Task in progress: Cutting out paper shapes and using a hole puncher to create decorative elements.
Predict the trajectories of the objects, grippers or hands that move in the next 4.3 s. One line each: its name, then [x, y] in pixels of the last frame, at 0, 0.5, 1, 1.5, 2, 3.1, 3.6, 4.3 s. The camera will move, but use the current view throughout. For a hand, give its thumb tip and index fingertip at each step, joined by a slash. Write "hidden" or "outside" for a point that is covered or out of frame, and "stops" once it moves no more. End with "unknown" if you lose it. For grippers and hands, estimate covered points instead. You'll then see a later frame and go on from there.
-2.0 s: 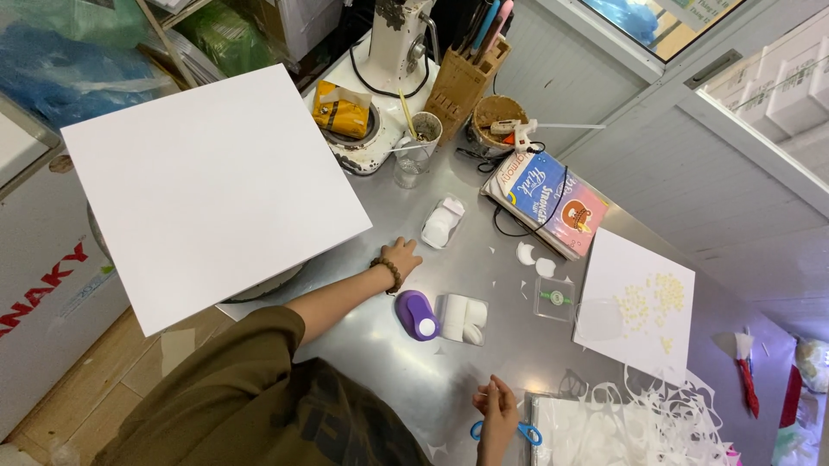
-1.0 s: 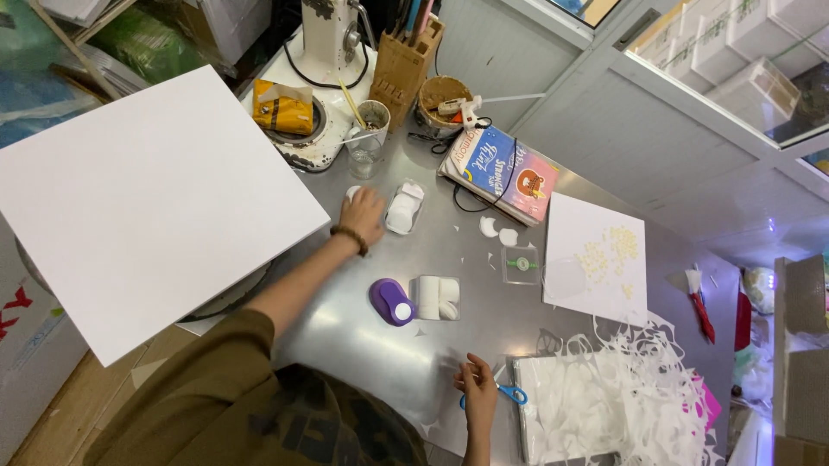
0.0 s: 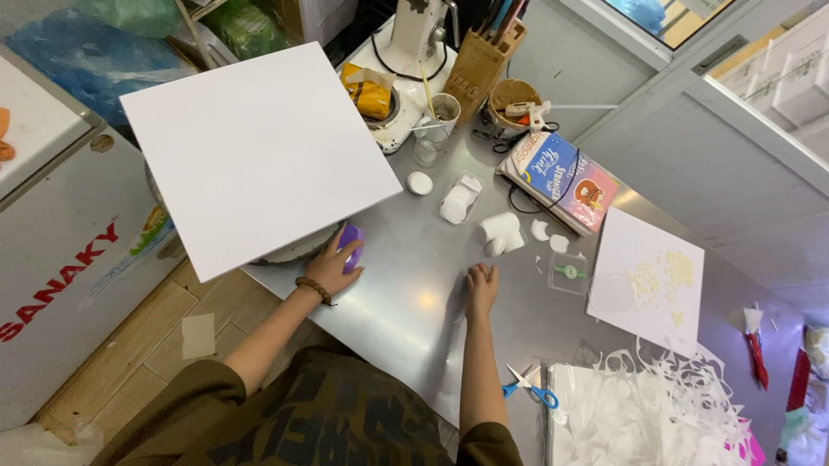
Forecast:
square clear box of white paper cutouts: [500, 234] [504, 215] stops
crescent-shaped white paper piece: [539, 230] [539, 230] [539, 230] [539, 230] [532, 225] [530, 227] [529, 235] [522, 236]
left hand: [357, 271]/[362, 243] [490, 325]/[507, 299] [568, 408]/[595, 382] [553, 335]/[559, 331] [441, 336]/[457, 336] [440, 320]/[448, 322] [460, 322]/[466, 324] [466, 330]/[465, 325]
right hand: [476, 269]/[479, 268] [519, 345]/[490, 308] [571, 358]/[550, 321] [571, 299]/[563, 280] [527, 223]/[536, 227] [529, 227]/[537, 229] [526, 246]/[531, 231] [518, 239]/[522, 225]

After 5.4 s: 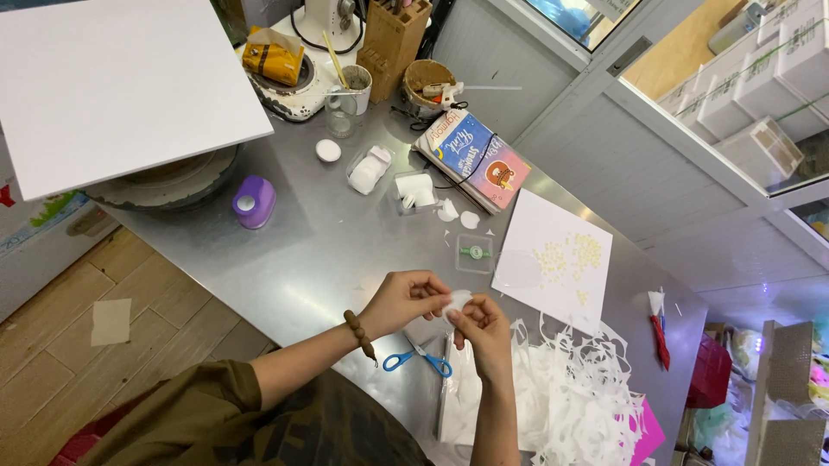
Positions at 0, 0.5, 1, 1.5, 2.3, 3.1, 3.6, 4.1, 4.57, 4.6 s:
blue-handled scissors: [417, 352] [417, 352] [417, 352] [417, 352] [455, 366] [453, 352] [447, 340] [395, 344] [390, 339] [390, 339]
crescent-shaped white paper piece: [456, 303] [457, 352] [456, 358] [455, 304] [458, 306] [468, 310] [457, 311] [415, 268] [419, 214] [418, 211]
left hand: [444, 298]/[446, 296] [456, 336]/[480, 321] [454, 340]/[469, 337] [442, 303]/[444, 300] [448, 301]/[449, 302] [458, 309]/[457, 307] [449, 308]/[448, 308] [410, 271]/[407, 275] [414, 225]/[414, 229] [415, 222]/[415, 225]
right hand: [454, 313]/[460, 306] [456, 354]/[466, 346] [465, 358]/[469, 353] [445, 340]/[457, 328] [440, 380]/[442, 359] [439, 359]/[444, 339] [432, 342]/[436, 331] [403, 341]/[413, 319] [428, 231]/[427, 228] [430, 227]/[429, 225]

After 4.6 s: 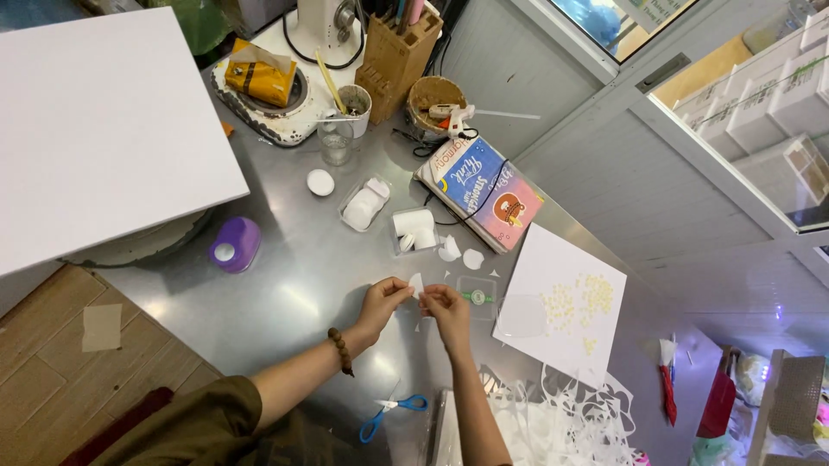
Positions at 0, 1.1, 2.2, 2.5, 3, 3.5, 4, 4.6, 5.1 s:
crescent-shaped white paper piece: [416, 285] [414, 263] [445, 247] [446, 246] [437, 232] [446, 244] stops
roundish white paper piece: [473, 259] [473, 259] [473, 259] [473, 259] [473, 259] [473, 259] [468, 258] [471, 266] [451, 352]
left hand: [412, 291]/[412, 294] [407, 267]/[409, 265] [378, 291]/[378, 289] [375, 297]/[375, 293] [372, 298]/[372, 294] [371, 299]/[371, 295] [369, 302]/[370, 299] [387, 298]/[392, 287] [441, 355]/[460, 340]
right hand: [429, 294]/[428, 289] [419, 273]/[421, 269] [447, 257]/[452, 258] [449, 253]/[456, 252] [436, 237]/[439, 231] [449, 247]/[455, 249] [467, 260]/[479, 251] [467, 271]/[478, 262] [458, 369]/[468, 342]

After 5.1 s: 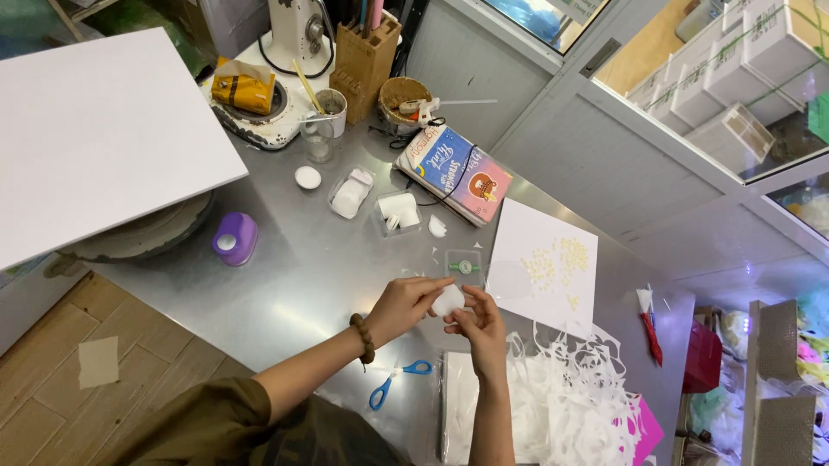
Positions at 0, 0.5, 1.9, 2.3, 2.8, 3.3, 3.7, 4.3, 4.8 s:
blue-handled scissors: [395, 373] [395, 373] [395, 373] [395, 373] [400, 382] [461, 379] [517, 401] [519, 395] [514, 374]
roundish white paper piece: [448, 302] [461, 350] [450, 377] [443, 363] [438, 355] [441, 366] [456, 388] stops
left hand: [440, 294]/[455, 280] [449, 341]/[467, 326] [445, 371]/[457, 347] [438, 361]/[447, 344] [431, 345]/[442, 325] [434, 352]/[444, 336] [449, 374]/[461, 356] [450, 373]/[463, 354] [454, 380]/[468, 360]
right hand: [456, 310]/[462, 288] [466, 356]/[480, 333] [453, 383]/[468, 353] [439, 373]/[453, 342] [402, 393]/[412, 369] [443, 392]/[453, 365] [470, 404]/[506, 366] [481, 393]/[511, 367] [489, 390]/[498, 356]

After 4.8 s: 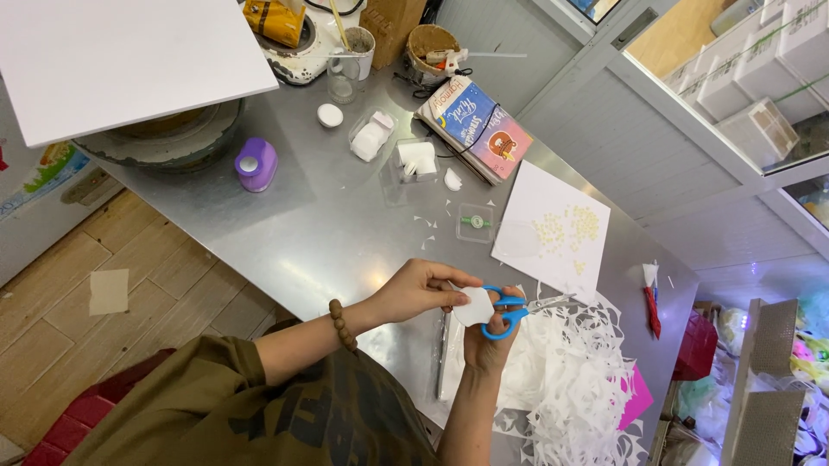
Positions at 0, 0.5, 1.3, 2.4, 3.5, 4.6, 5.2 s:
blue-handled scissors: [521, 308] [508, 308] [442, 312] [433, 306] [496, 300] [440, 306] [442, 306]
roundish white paper piece: [473, 306] [462, 285] [459, 268] [444, 277] [457, 292] [464, 259] [465, 263]
left hand: [465, 301]/[479, 286] [456, 278]/[468, 266] [452, 264]/[464, 248] [441, 274]/[446, 239] [451, 285]/[461, 273] [453, 257]/[465, 240] [453, 262]/[464, 243]
right hand: [496, 319]/[507, 292] [489, 324]/[488, 293] [429, 325]/[428, 305] [418, 314]/[418, 300] [466, 296]/[480, 287] [423, 315]/[422, 302] [423, 308]/[425, 303]

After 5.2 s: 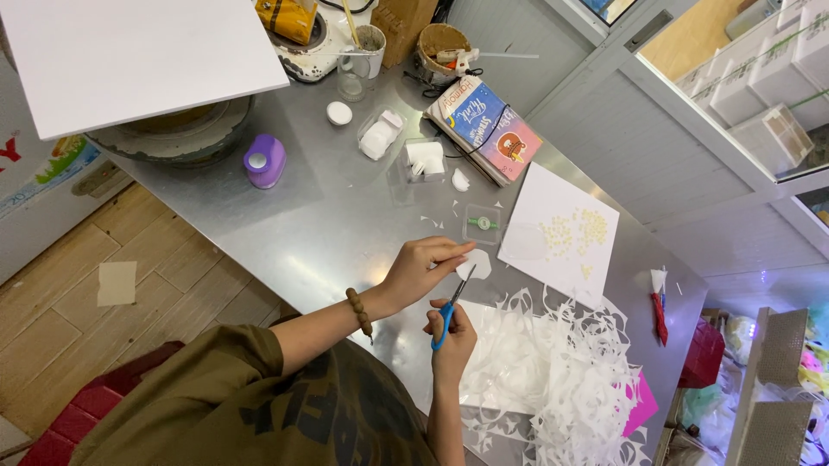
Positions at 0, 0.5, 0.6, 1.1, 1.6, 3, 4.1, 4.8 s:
blue-handled scissors: [451, 307] [452, 303] [449, 304] [415, 311] [394, 318] [394, 301] [484, 270] [483, 267]
roundish white paper piece: [475, 264] [471, 275] [467, 278] [411, 288] [387, 247] hidden hidden hidden
left hand: [463, 262]/[475, 244] [460, 269]/[472, 256] [457, 272]/[469, 260] [408, 282]/[412, 277] [385, 240]/[387, 240] [441, 217]/[449, 191] [449, 257]/[451, 234] [354, 380]/[366, 375]
right hand: [430, 308]/[433, 303] [433, 303]/[434, 301] [432, 302]/[434, 301] [402, 309]/[404, 314] [396, 336]/[405, 306] [446, 231]/[448, 230] [488, 280]/[500, 271] [363, 358]/[339, 352]

